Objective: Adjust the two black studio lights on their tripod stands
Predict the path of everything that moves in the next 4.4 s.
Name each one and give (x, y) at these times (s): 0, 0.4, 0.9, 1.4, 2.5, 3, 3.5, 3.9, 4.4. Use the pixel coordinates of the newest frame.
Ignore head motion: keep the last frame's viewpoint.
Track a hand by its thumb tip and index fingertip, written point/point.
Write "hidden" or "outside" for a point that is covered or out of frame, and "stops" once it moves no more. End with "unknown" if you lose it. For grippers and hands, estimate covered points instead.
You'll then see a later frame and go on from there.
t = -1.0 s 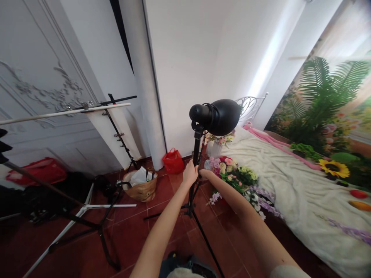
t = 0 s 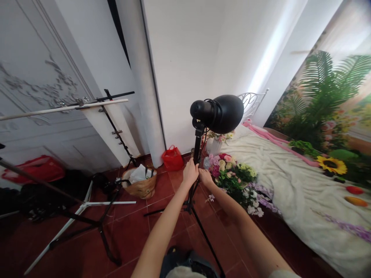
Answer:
black dome-reflector studio lamp on tripod stand: (214, 115) (215, 114) (215, 114) (216, 113) (230, 37) (233, 30) (230, 36) stops
left hand: (198, 164)/(195, 159) (198, 164)/(195, 158) (198, 164)/(196, 159) (195, 171)/(195, 160) (197, 177)/(195, 172) (200, 170)/(198, 172) stops

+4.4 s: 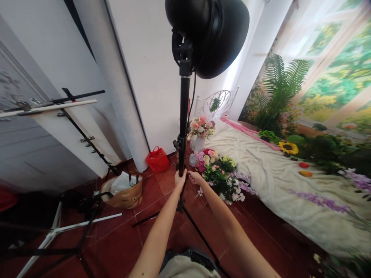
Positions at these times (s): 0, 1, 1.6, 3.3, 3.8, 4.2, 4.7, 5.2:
black dome-reflector studio lamp on tripod stand: (204, 32) (204, 35) (205, 36) (196, 32) (196, 32) (196, 32) hidden hidden

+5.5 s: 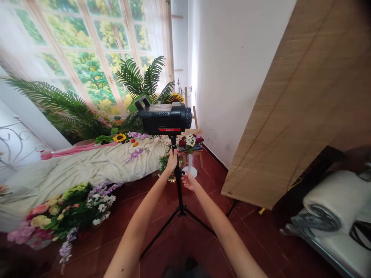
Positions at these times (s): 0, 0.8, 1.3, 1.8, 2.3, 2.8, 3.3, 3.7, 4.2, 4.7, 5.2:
black ZHEYU studio light on tripod stand: (166, 120) (167, 119) (166, 119) (166, 118) (167, 118) (168, 118) (164, 75) (161, 62) (163, 72) stops
left hand: (175, 149)/(178, 152) (175, 150)/(177, 150) (175, 150)/(178, 153) (175, 150)/(177, 152) (175, 166)/(175, 159) (179, 168)/(178, 164) (180, 166)/(179, 166) stops
right hand: (186, 170)/(185, 176) (179, 174)/(185, 174) (179, 173)/(183, 171) (181, 175)/(181, 173) (173, 167)/(178, 154) (168, 159)/(171, 159) (164, 138)/(169, 141) (163, 133)/(168, 137) (164, 138)/(169, 140) (184, 166)/(184, 173) (182, 171)/(184, 175)

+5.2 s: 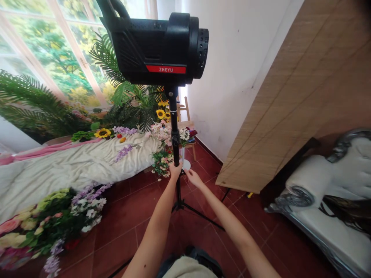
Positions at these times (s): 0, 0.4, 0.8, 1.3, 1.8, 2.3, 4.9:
right hand: (184, 171)/(186, 175) (187, 170)/(187, 176) (184, 171)/(185, 175) (185, 169)/(185, 174) (184, 173)/(184, 171) (185, 171)/(186, 169) outside

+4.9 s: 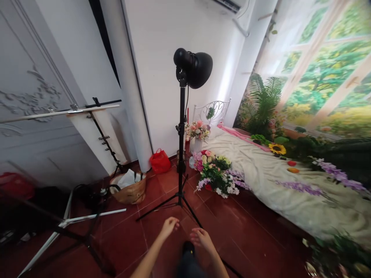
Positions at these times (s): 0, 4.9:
right hand: (193, 229)/(194, 231) (175, 129)/(178, 127)

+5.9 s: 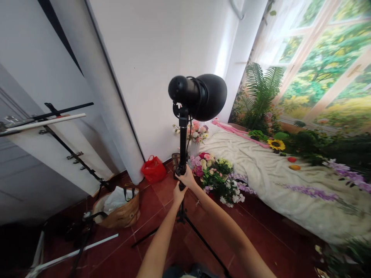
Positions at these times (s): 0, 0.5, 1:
black dome-reflector studio lamp on tripod stand: (197, 96) (195, 115) (195, 119)
right hand: (176, 173)/(180, 166) (178, 182)/(180, 176) (189, 188)/(187, 179)

